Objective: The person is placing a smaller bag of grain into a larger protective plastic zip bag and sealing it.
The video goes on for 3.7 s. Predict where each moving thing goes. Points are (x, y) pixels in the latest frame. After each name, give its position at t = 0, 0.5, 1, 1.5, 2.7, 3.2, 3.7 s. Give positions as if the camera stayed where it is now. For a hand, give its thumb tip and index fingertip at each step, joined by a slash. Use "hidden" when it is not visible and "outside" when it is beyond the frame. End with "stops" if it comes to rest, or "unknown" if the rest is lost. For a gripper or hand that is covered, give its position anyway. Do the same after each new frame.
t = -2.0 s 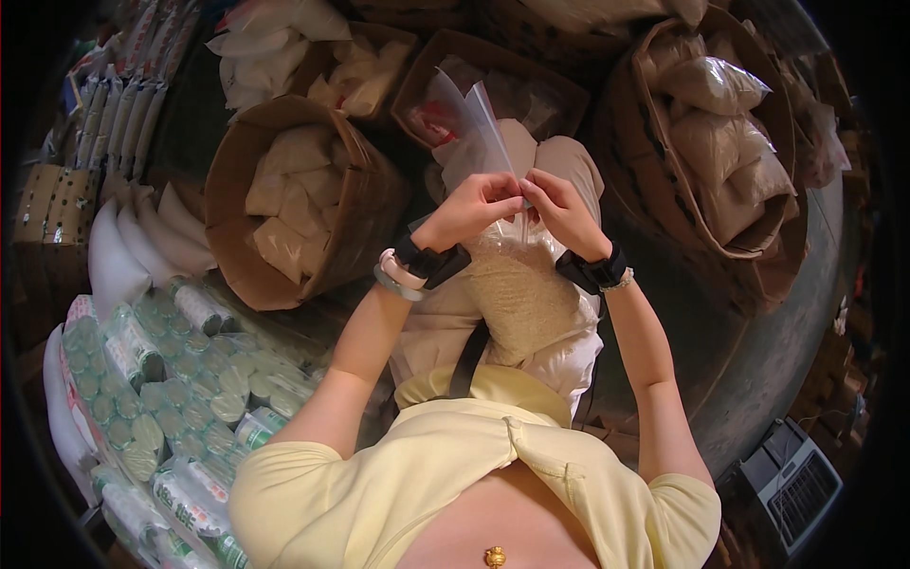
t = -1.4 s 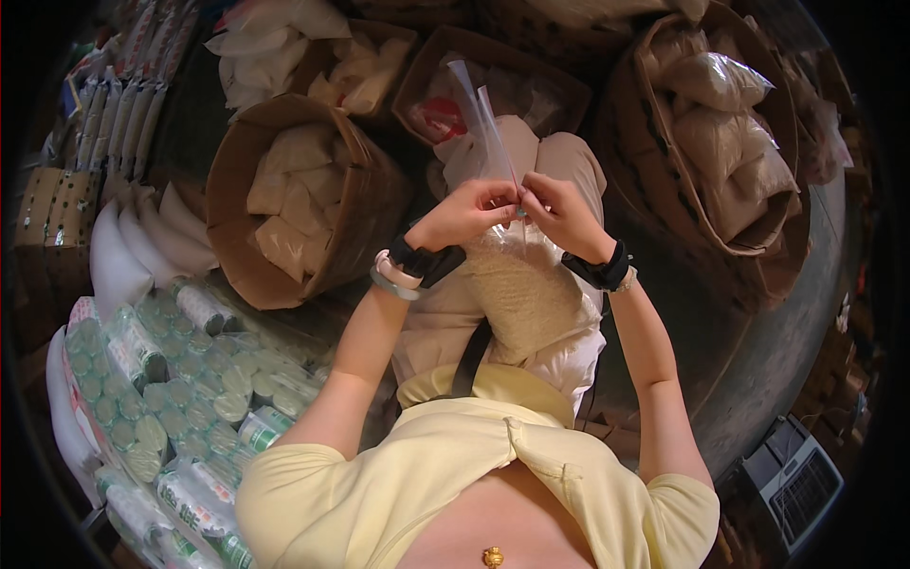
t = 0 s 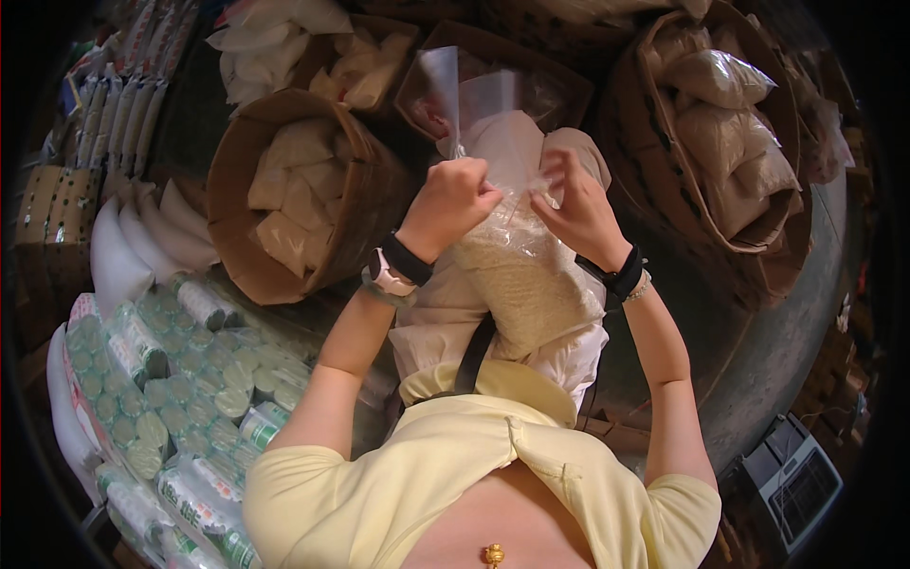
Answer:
clear zip bag with red seal: (483, 121) (496, 126) (526, 105) (494, 81) (478, 170) (470, 185) (545, 199)
small bag of grain: (529, 284) (529, 284) (529, 284) (529, 284) (529, 284) (503, 269) (525, 283)
left hand: (490, 184)/(474, 185) (511, 208)/(501, 201) (507, 177)/(487, 176) (436, 124)/(424, 133) (428, 227)/(424, 229) (465, 259)/(456, 255) (491, 234)/(492, 223)
right hand: (537, 200)/(541, 167) (545, 133)/(524, 106) (563, 125)/(560, 85) (584, 117)/(602, 75) (543, 212)/(547, 205) (554, 208)/(557, 201) (593, 252)/(593, 250)

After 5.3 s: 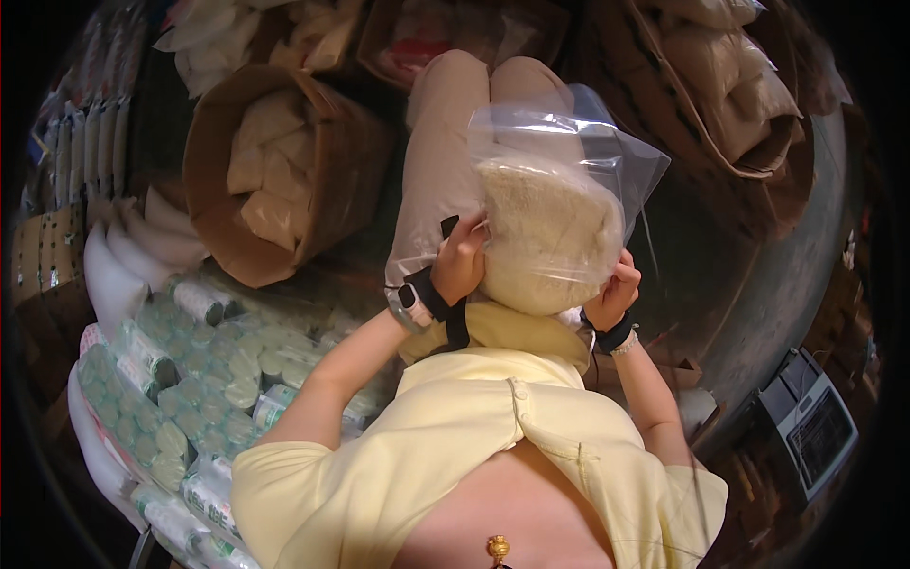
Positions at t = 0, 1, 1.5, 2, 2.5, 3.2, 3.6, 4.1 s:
clear zip bag with red seal: (563, 185) (535, 162) (533, 228) (525, 226) (511, 197) (518, 184) (524, 178) (519, 263)
small bag of grain: (547, 235) (526, 224) (537, 292) (529, 284) (507, 264) (512, 247) (522, 242) (514, 205)
left hand: (480, 234)/(484, 230) (481, 182)/(490, 193) (472, 261)/(463, 291) (482, 255)/(481, 234) (468, 238)/(471, 227) (466, 230)/(459, 217) (478, 227)/(488, 229) (470, 234)/(466, 249)
right hand: (604, 267)/(613, 261) (581, 190)/(572, 199) (567, 276)/(584, 257) (559, 262)/(564, 254) (559, 244)/(555, 237) (563, 249)/(566, 243) (553, 242)/(541, 234) (574, 249)/(567, 269)

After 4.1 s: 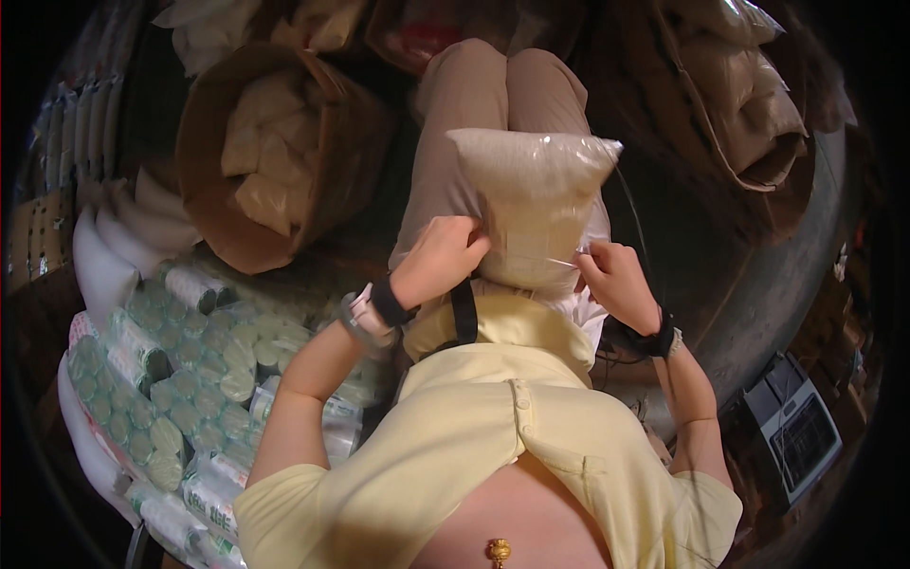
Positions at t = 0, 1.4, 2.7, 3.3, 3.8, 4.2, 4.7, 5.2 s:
clear zip bag with red seal: (532, 259) (541, 206) (562, 175) (567, 161) (541, 168) (536, 173) (529, 214) (529, 204)
small bag of grain: (533, 202) (546, 166) (578, 208) (573, 203) (551, 228) (545, 233) (527, 280) (525, 275)
left hand: (485, 228)/(479, 242) (488, 152)/(492, 146) (552, 269)/(543, 165) (545, 240)/(558, 174) (484, 218)/(494, 172) (496, 194)/(487, 173) (492, 261)/(486, 243) (493, 260)/(499, 246)
right hand: (586, 249)/(577, 267) (604, 168)/(604, 167) (580, 272)/(606, 198) (587, 251)/(617, 184) (589, 275)/(608, 218) (607, 217)/(592, 209) (582, 268)/(579, 269) (577, 258)/(577, 249)

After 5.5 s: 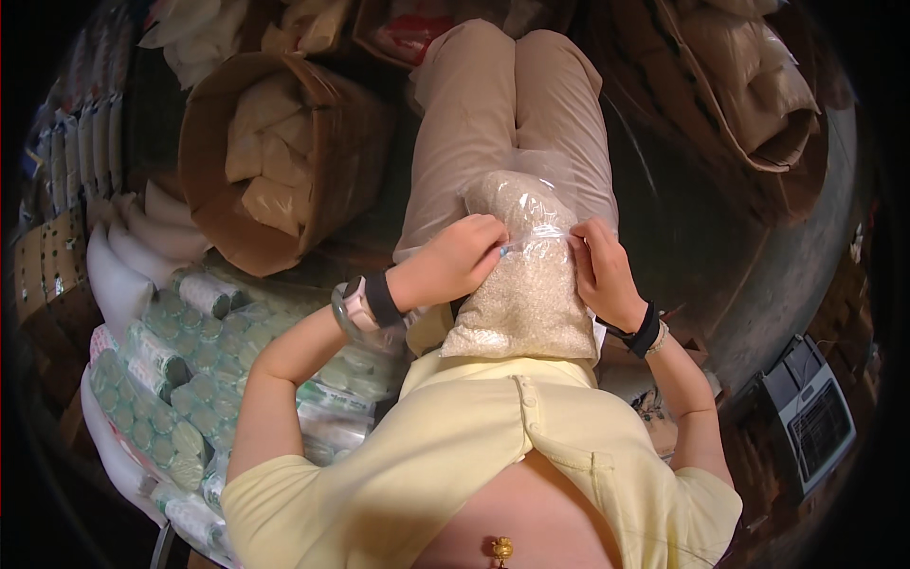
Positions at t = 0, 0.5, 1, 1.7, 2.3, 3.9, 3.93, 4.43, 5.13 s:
clear zip bag with red seal: (526, 199) (532, 206) (530, 197) (547, 259) (547, 235) (534, 219) (533, 220) (537, 219) (525, 223)
small bag of grain: (522, 273) (524, 267) (521, 253) (542, 316) (549, 272) (527, 269) (526, 270) (537, 268) (526, 262)
left hand: (500, 253)/(504, 244) (509, 270)/(495, 272) (471, 245)/(464, 229) (472, 328)/(485, 304) (457, 320)/(464, 309) (475, 252)/(479, 241) (476, 248)/(479, 239) (505, 251)/(506, 244) (483, 231)/(467, 224)
right hand: (576, 246)/(576, 241) (564, 273)/(578, 263) (581, 253)/(586, 241) (605, 345)/(606, 304) (618, 297)/(627, 285) (581, 254)/(588, 263) (580, 255)/(589, 264) (594, 242)/(584, 225) (565, 238)/(549, 215)

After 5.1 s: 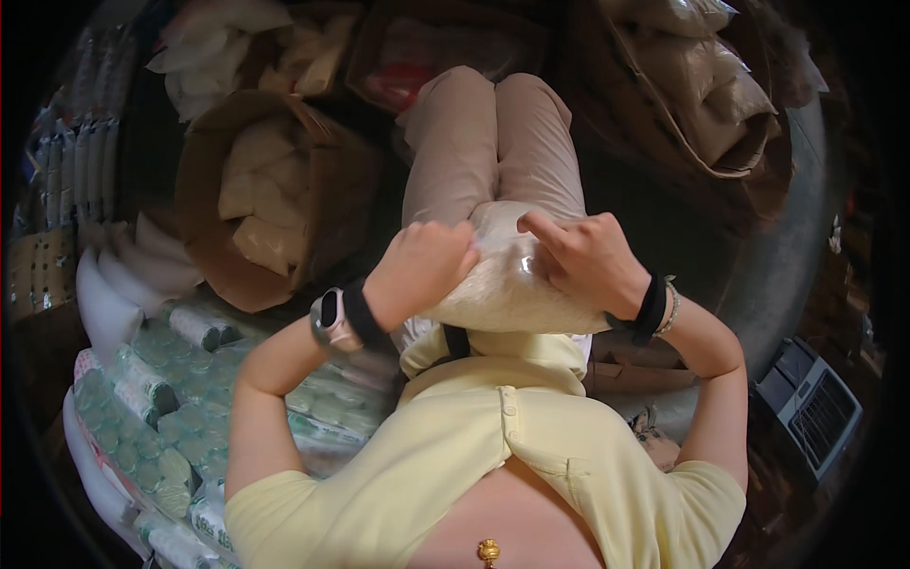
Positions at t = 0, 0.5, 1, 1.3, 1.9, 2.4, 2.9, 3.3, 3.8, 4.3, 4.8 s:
clear zip bag with red seal: (509, 242) (510, 278) (515, 285) (525, 278) (548, 280) (534, 307) (527, 317) (530, 319) (533, 313) (537, 304) (532, 269)
small bag of grain: (512, 277) (509, 296) (521, 302) (528, 280) (549, 277) (528, 298) (524, 306) (522, 305) (527, 303) (530, 293) (521, 264)
left hand: (472, 253)/(456, 248) (444, 319)/(442, 315) (429, 332)/(428, 360) (425, 322)/(415, 344) (461, 333)/(436, 345) (464, 393)/(440, 397) (458, 409)/(443, 411) (460, 398)/(442, 399) (491, 404)/(484, 395) (501, 391)/(502, 380) (593, 337)/(596, 329)
right hand: (546, 252)/(530, 231) (562, 331)/(561, 308) (604, 331)/(606, 354) (625, 294)/(630, 326) (643, 286)/(650, 289) (628, 318)/(626, 303) (636, 344)/(635, 336) (639, 336)/(645, 340) (642, 337)/(642, 335) (634, 341)/(639, 313) (618, 337)/(628, 307)

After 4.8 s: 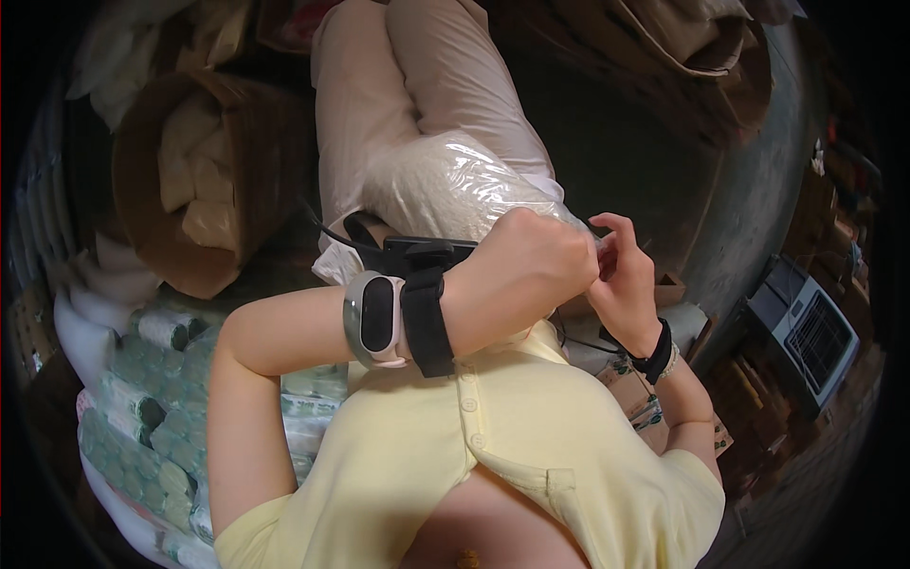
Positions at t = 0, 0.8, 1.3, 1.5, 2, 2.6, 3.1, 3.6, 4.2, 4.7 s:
clear zip bag with red seal: (469, 192) (480, 190) (488, 229) (486, 215) (453, 170) stops
small bag of grain: (455, 189) (461, 190) (476, 229) (474, 215) (444, 174) stops
left hand: (553, 268)/(555, 258) (581, 265)/(572, 254) (547, 183)/(529, 167) (530, 180)/(509, 156) (496, 114)/(471, 91) (511, 86)/(505, 88) stops
right hand: (589, 262)/(597, 226) (606, 198)/(597, 196) (552, 206)/(548, 182) (534, 198)/(541, 161) (513, 130)/(528, 100) (522, 110)/(513, 99) (523, 101)/(523, 101) (516, 99)/(519, 102) (523, 102)/(521, 104) (524, 103)/(524, 104)

